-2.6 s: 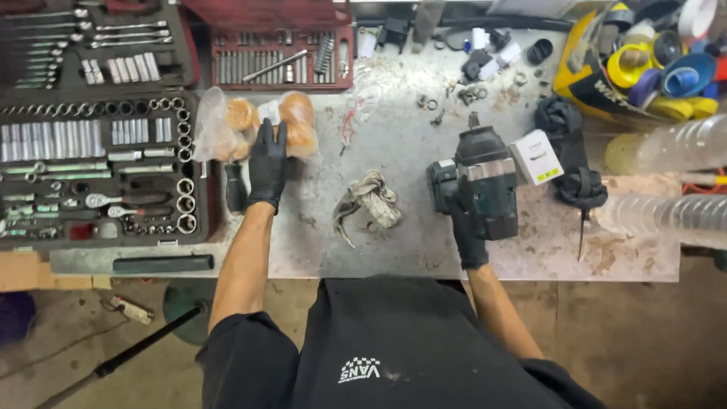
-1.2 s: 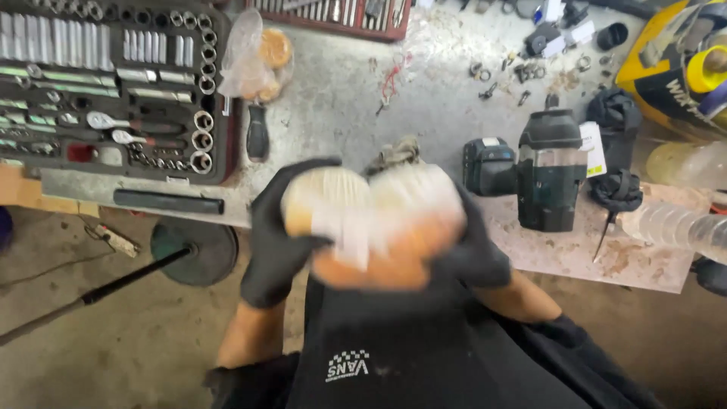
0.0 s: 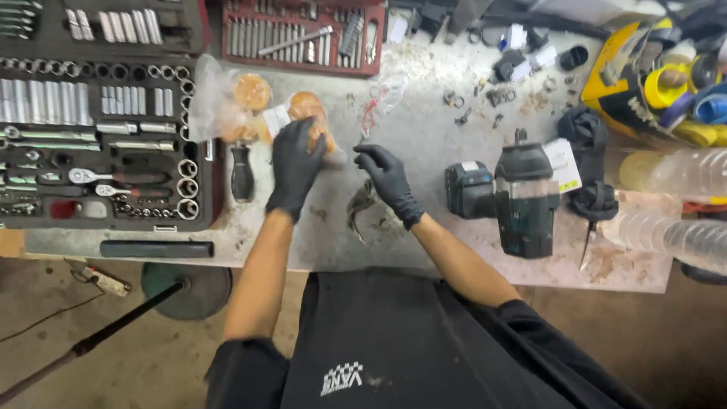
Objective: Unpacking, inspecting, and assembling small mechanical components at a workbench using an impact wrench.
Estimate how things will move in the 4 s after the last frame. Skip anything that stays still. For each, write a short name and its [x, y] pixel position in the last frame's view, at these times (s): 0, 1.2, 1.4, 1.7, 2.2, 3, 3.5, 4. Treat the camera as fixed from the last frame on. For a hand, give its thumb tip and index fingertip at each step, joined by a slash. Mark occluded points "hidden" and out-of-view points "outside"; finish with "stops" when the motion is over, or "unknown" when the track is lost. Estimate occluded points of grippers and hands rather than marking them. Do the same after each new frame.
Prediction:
dirty rag: [365, 202] [365, 202] [365, 202] [365, 202] [365, 202] [378, 188] [416, 197] [416, 197]
small clear zip bag: hidden [425, 162] [430, 163] [423, 165] [425, 181] [397, 168] [372, 192] [374, 191]
left hand: [318, 124]/[296, 112] [395, 86]/[396, 77] [403, 88]/[405, 89] [390, 126]/[391, 126] [425, 201]/[422, 191] [381, 216]/[380, 197] [373, 187]/[368, 177] [341, 133]/[349, 122]
right hand: [355, 153]/[351, 143] [417, 173]/[431, 166] [430, 167]/[432, 166] [407, 168]/[415, 158] [424, 174]/[422, 161] [393, 171]/[390, 159] [377, 144]/[379, 129] [376, 105]/[374, 104]

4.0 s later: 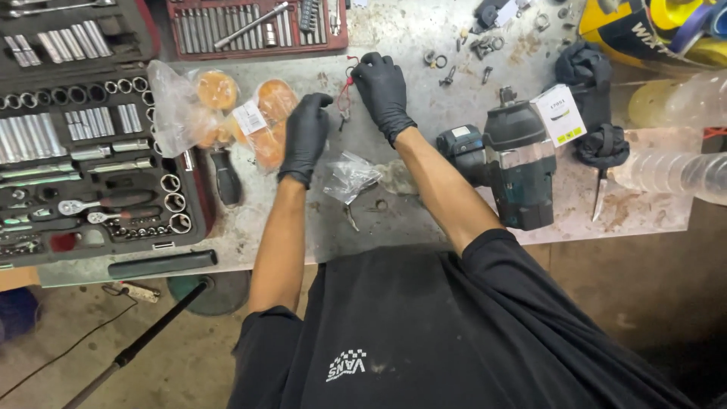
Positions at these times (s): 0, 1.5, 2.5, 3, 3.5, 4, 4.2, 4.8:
dirty rag: [395, 177] [395, 177] [425, 172] [429, 179] [429, 179] [447, 195] [433, 208] [459, 191]
small clear zip bag: [351, 177] [351, 177] [351, 177] [358, 177] [355, 183] [357, 192] [361, 214] [355, 212]
red wire in clear wrapper: [348, 86] [316, 206] [316, 206] [314, 202] [330, 200] stops
metal ring with pin: [351, 70] [351, 70] [359, 86] hidden hidden hidden hidden hidden
left hand: [325, 114]/[332, 101] [339, 115]/[338, 101] [354, 100]/[355, 97] [319, 218]/[307, 209] [302, 199]/[294, 186] [362, 195]/[363, 181] [361, 197]/[362, 186] [419, 59]/[421, 63]
right hand: [359, 76]/[357, 76] [423, 173]/[413, 149] [409, 196]/[405, 173] [373, 175]/[357, 147] [358, 198]/[343, 170] [402, 174]/[396, 169] [409, 145]/[403, 141] [443, 211]/[438, 206]

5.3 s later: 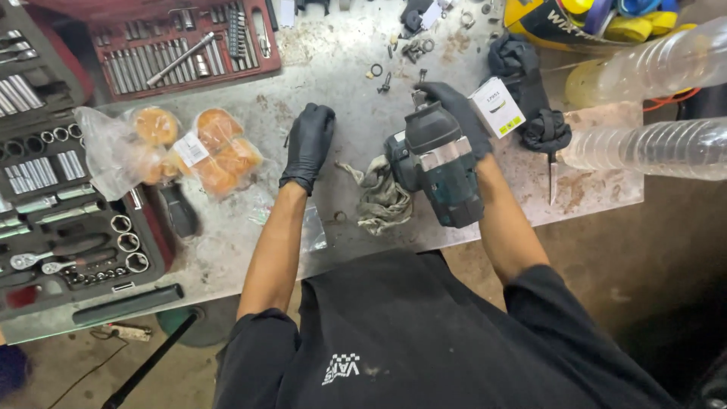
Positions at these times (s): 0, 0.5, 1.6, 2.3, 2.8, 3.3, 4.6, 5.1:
cordless impact wrench: [442, 164] [442, 164] [442, 164] [442, 164] [442, 164] [442, 164] [442, 164] [428, 168]
left hand: [333, 122]/[332, 119] [331, 130]/[330, 117] [331, 158]/[327, 142] [306, 110]/[310, 96] [291, 162]/[280, 125] [289, 143]/[289, 130] [325, 137]/[322, 122] [290, 118]/[293, 109]
right hand: [421, 105]/[416, 92] [397, 87]/[397, 76] [331, 139]/[320, 142] [321, 137]/[329, 136] [325, 160]/[326, 137] [315, 147]/[318, 133] [356, 200]/[352, 195] [437, 218]/[432, 207]

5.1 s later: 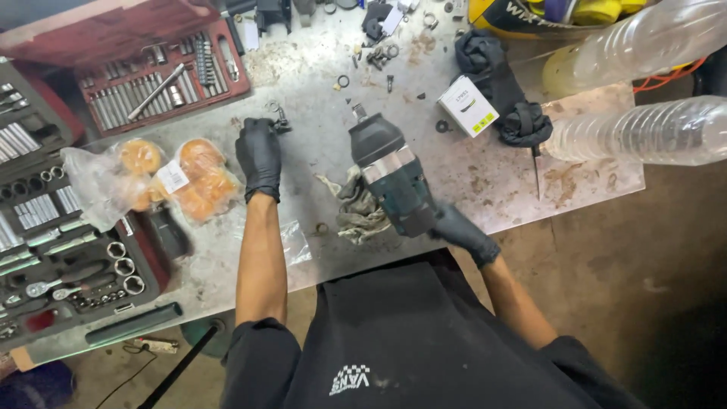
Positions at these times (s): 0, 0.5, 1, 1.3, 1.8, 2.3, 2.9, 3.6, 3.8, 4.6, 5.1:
red drawer: hidden hidden [474, 220] [480, 260] [483, 274] hidden hidden hidden hidden hidden hidden
white plastic connector: hidden hidden hidden hidden hidden hidden hidden [410, 2] outside [437, 53] [441, 52]
white plastic connector: hidden hidden hidden hidden hidden hidden hidden [390, 22] [391, 25] [426, 43] [425, 41]
left hand: [269, 134]/[271, 125] [336, 223]/[331, 214] [414, 308]/[416, 299] [433, 315]/[436, 308] [441, 324]/[442, 307] [376, 268]/[380, 258] [331, 195]/[324, 182] [381, 8]/outside [375, 10]/outside [420, 63]/[435, 11] [389, 76]/[389, 51]
right hand: [420, 221]/[415, 211] [441, 244]/[432, 241] [439, 240]/[439, 228] [460, 295]/[461, 281] [466, 316]/[462, 303] [443, 243]/[444, 222] [432, 139]/[428, 132] [406, 13]/outside [418, 14]/outside [433, 69]/[443, 14] [453, 64]/[453, 43]

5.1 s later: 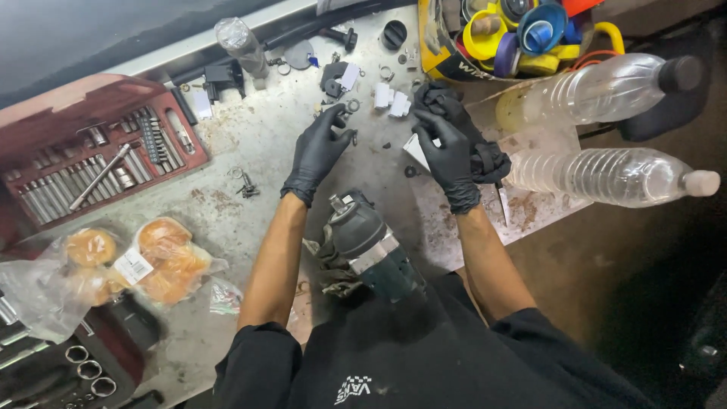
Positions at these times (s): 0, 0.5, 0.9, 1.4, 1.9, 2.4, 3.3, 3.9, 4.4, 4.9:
cordless impact wrench: [375, 250] [375, 250] [375, 250] [375, 250] [375, 250] [375, 250] [368, 248] [192, 233] [167, 255] [151, 249]
black plastic bracket: [334, 78] [331, 70] [329, 77] [289, 135] [277, 151] [280, 154] [253, 256] [246, 319] [263, 320] [258, 310]
left hand: [352, 133]/[348, 109] [344, 85]/[322, 65] [344, 93]/[329, 86] [289, 136]/[291, 127] [289, 153]/[278, 142] [271, 158]/[285, 145] [236, 249]/[243, 229] [237, 316]/[246, 303] [262, 317]/[265, 318] [256, 297]/[251, 291]
right hand: [415, 124]/[413, 106] [365, 121]/[358, 103] [374, 118]/[369, 102] [344, 134]/[337, 116] [356, 140]/[348, 124] [370, 154]/[358, 132] [354, 285]/[326, 282] [191, 260]/[167, 257] [193, 182]/[146, 204] [197, 245]/[184, 205]

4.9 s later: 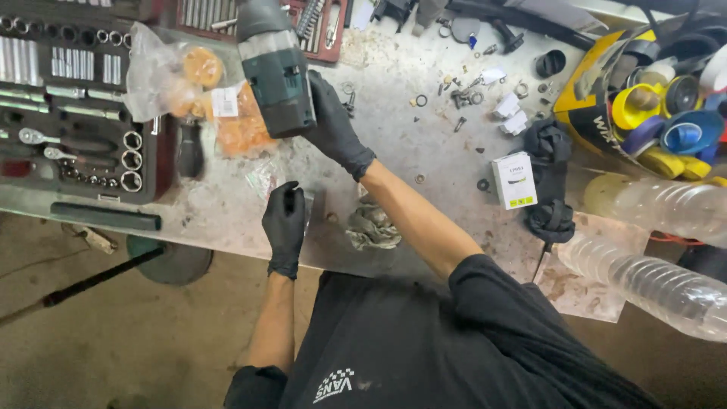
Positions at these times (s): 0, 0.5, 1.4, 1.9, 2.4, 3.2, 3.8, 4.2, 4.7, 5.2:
black plastic bracket: [293, 200] [293, 176] [286, 200] [286, 200] [286, 200] [286, 200] [286, 200] [286, 200] [286, 200] [284, 165]
left hand: [296, 192]/[295, 184] [300, 166]/[301, 160] [229, 62]/[227, 50] outside/[288, 1] [314, 8]/outside outside [311, 37]/[302, 30] [292, 12]/[287, 7] [292, 7]/[288, 7] [288, 160]/[283, 152]
right hand: [289, 112]/[305, 71] [332, 49]/[339, 46] [321, 13]/[325, 7] [326, 3]/[333, 0] outside [326, 17]/outside [398, 130]/[397, 121] [400, 132]/[401, 123] [404, 134]/[405, 124] [408, 130]/[409, 120]

